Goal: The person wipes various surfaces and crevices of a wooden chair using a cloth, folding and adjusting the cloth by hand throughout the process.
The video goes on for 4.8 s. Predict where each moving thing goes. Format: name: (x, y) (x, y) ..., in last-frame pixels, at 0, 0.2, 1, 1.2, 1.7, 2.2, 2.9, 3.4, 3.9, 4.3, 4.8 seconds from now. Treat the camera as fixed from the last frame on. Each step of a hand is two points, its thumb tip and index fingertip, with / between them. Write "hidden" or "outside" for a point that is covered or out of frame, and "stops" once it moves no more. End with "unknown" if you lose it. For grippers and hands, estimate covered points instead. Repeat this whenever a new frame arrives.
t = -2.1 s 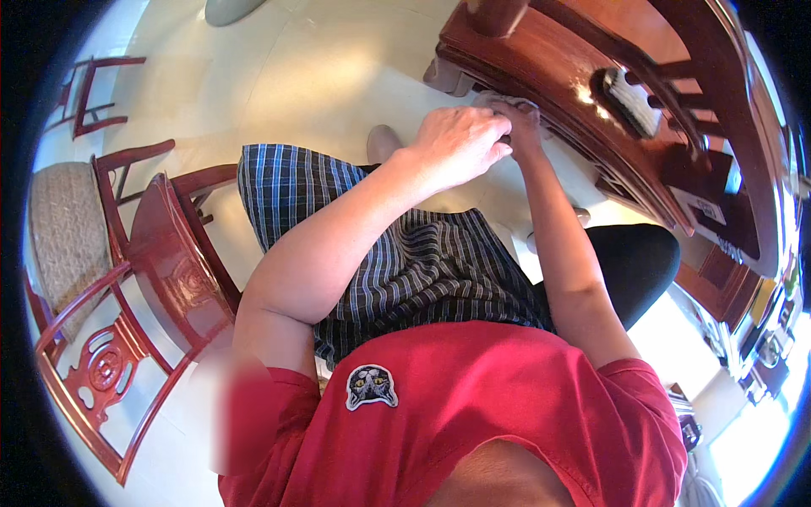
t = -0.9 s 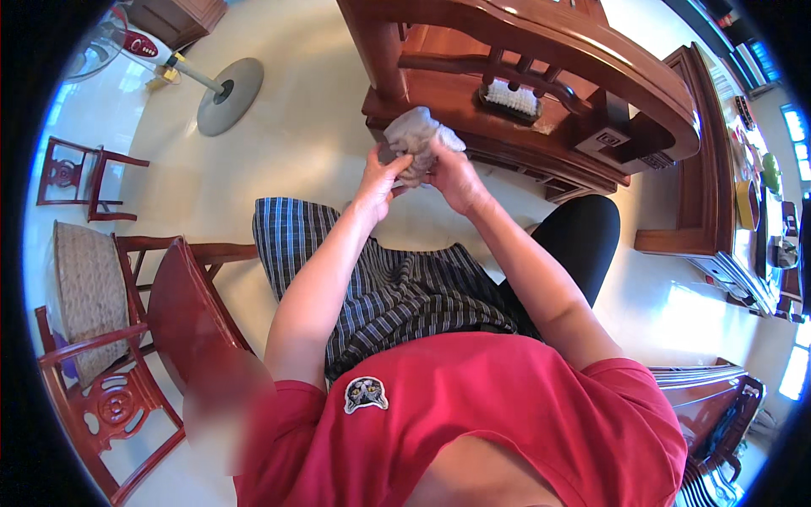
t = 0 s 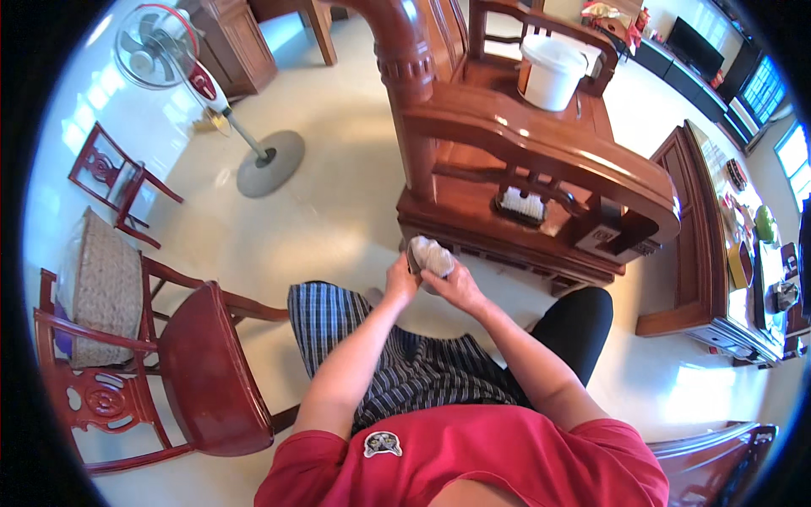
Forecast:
gray cleaning cloth: (430, 256) (423, 245) (384, 245) (362, 253) (380, 237) (406, 169) (393, 206) (532, 238) (572, 239) (570, 243) (554, 252)
left hand: (422, 268)/(417, 251) (411, 246)/(416, 240) (376, 230)/(391, 220) (357, 227)/(377, 220) (387, 216)/(389, 225) (376, 154)/(377, 165) (400, 185)/(411, 187) (539, 227)/(538, 219) (573, 226)/(566, 205) (573, 229)/(568, 208) (555, 233)/(545, 217)
right hand: (425, 274)/(431, 254) (420, 279)/(429, 256) (444, 274)/(440, 266) (441, 289)/(436, 283) (464, 286)/(461, 282) (472, 287)/(474, 288) (481, 282)/(484, 284) (474, 300)/(479, 296) (463, 307)/(458, 297) (467, 305)/(464, 303) (466, 312)/(467, 303)

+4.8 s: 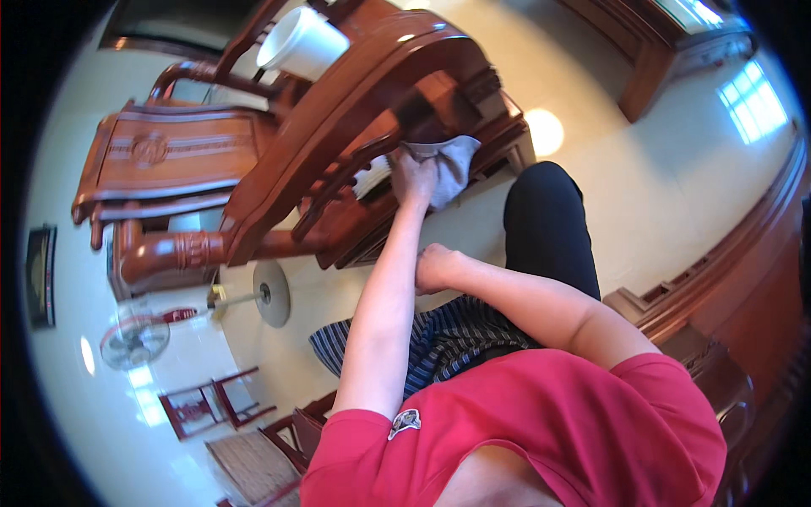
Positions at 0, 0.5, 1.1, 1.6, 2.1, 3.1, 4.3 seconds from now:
gray cleaning cloth: (449, 165) (360, 273) (332, 287) (340, 263) (345, 261) (385, 243) (355, 246)
left hand: (429, 154)/(411, 151) (335, 283)/(348, 261) (311, 295)/(313, 288) (329, 255)/(323, 250) (320, 255)/(322, 253) (385, 237)/(378, 251) (343, 244)/(347, 238)
right hand: (423, 288)/(421, 278) (426, 298)/(418, 289) (382, 306)/(377, 299) (394, 316)/(388, 308) (396, 330)/(387, 323) (407, 307)/(410, 298) (409, 299)/(406, 292)

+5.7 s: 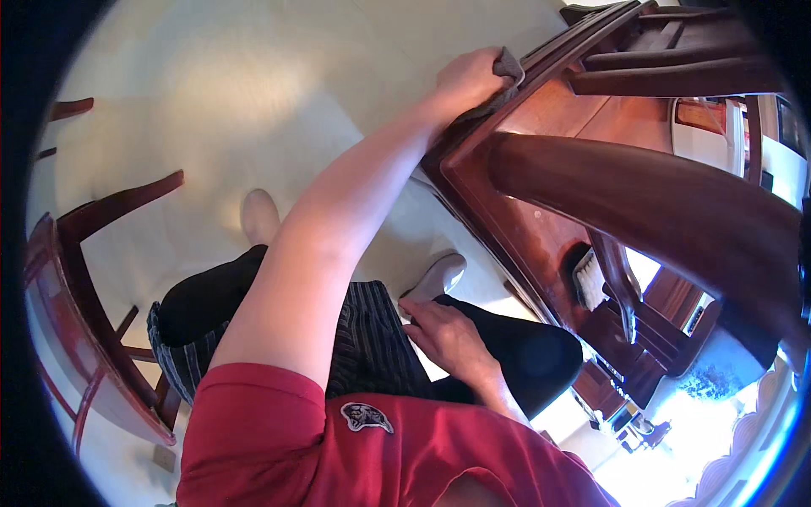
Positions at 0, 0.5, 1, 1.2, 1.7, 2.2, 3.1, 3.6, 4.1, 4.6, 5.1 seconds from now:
gray cleaning cloth: (504, 79) (465, 111) (424, 124) (378, 149) (418, 183) (438, 205) (414, 202) (428, 219) (366, 160) (390, 143) (395, 142)
left hand: (506, 79)/(499, 62) (462, 132)/(472, 108) (429, 122)/(429, 116) (371, 124)/(382, 119) (414, 158)/(438, 154) (429, 192)/(434, 184) (409, 183)/(414, 178) (431, 208)/(438, 204) (369, 133)/(382, 133) (387, 127)/(383, 124) (390, 135)/(391, 133)
right hand: (412, 329)/(410, 302) (403, 347)/(402, 317) (395, 341)/(389, 315) (394, 339)/(388, 312) (403, 333)/(401, 310) (405, 339)/(400, 316) (401, 337)/(393, 319) (393, 340)/(387, 320) (393, 335)/(387, 314) (392, 336)/(384, 313) (396, 335)/(391, 311)

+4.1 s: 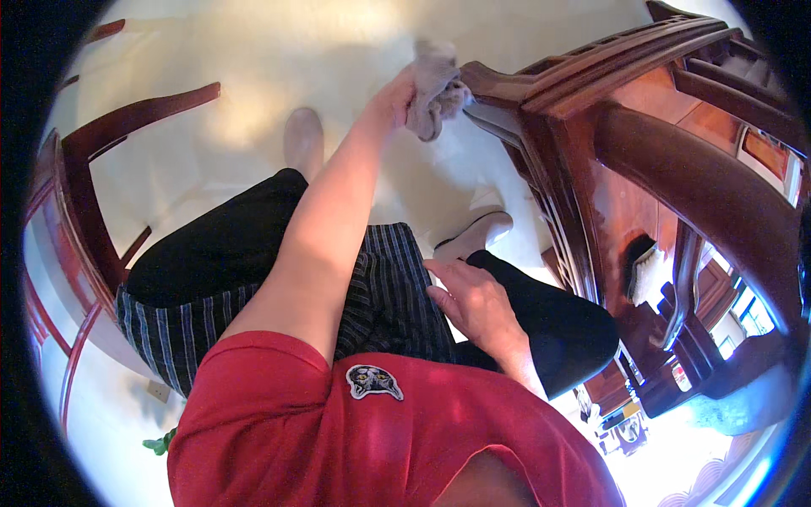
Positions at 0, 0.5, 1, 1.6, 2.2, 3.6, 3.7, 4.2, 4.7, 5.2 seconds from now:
gray cleaning cloth: (436, 91) (457, 82) (463, 81) (472, 86) (458, 70) (469, 58) (471, 58) (492, 81) (505, 79) (478, 98)
left hand: (445, 64)/(457, 66) (457, 64)/(452, 61) (460, 73)/(459, 72) (481, 82)/(489, 86) (465, 42)/(478, 48) (472, 59)/(463, 57) (474, 61)/(466, 59) (525, 68)/(516, 69) (524, 67)/(510, 64) (495, 62)/(485, 78)
right hand: (438, 288)/(435, 264) (437, 289)/(433, 262) (441, 288)/(441, 260) (439, 289)/(441, 259) (442, 287)/(440, 258) (443, 280)/(442, 252) (443, 280)/(442, 253) (439, 280)/(438, 250) (436, 283)/(435, 254) (417, 308)/(421, 288)

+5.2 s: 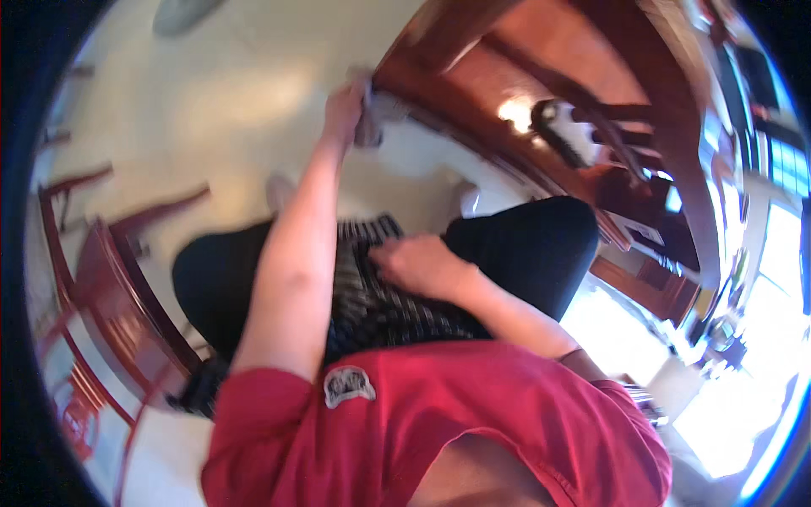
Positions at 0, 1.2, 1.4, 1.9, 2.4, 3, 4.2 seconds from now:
gray cleaning cloth: (367, 112) (338, 202) (333, 212) (330, 216) (433, 230) (405, 215) (409, 162)
left hand: (360, 82)/(365, 96) (304, 171)/(339, 166) (300, 182)/(331, 176) (295, 193)/(322, 173) (454, 254)/(439, 201) (321, 191)/(311, 161) (245, 84)/(245, 79)
right hand: (388, 273)/(386, 257) (712, 160)/(698, 165) (712, 167)/(699, 163) (727, 213)/(735, 203) (409, 303)/(409, 221) (408, 202)/(395, 201) (405, 147)/(405, 144)

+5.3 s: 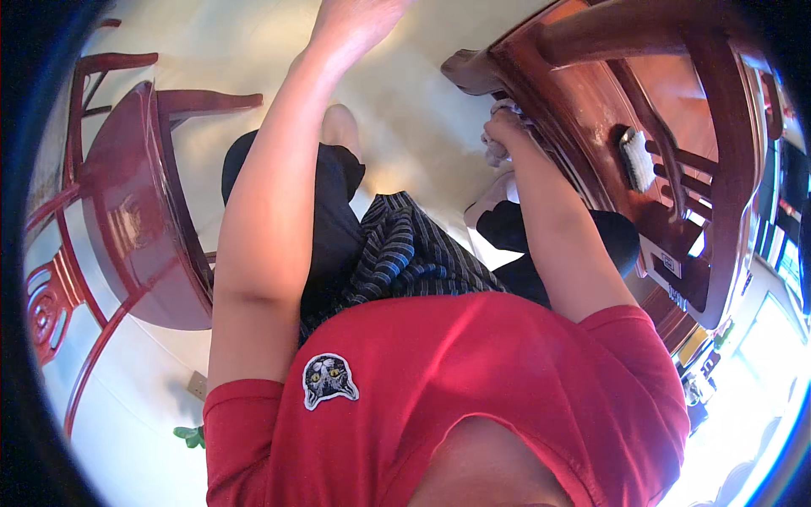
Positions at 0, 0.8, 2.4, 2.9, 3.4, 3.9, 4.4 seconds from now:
gray cleaning cloth: (498, 132) (468, 128) (472, 108) (477, 113) (478, 111) (457, 112) (468, 117)
left hand: outside outside (437, 157)/(463, 137) (443, 164)/(464, 150) (450, 166)/(472, 151) (434, 159)/(454, 144) (436, 134)/(439, 130)
right hand: (489, 130)/(494, 129) (479, 111)/(468, 108) (490, 100)/(484, 94) (499, 103)/(495, 100) (501, 106)/(499, 97) (478, 98)/(482, 95) (470, 119)/(473, 117)

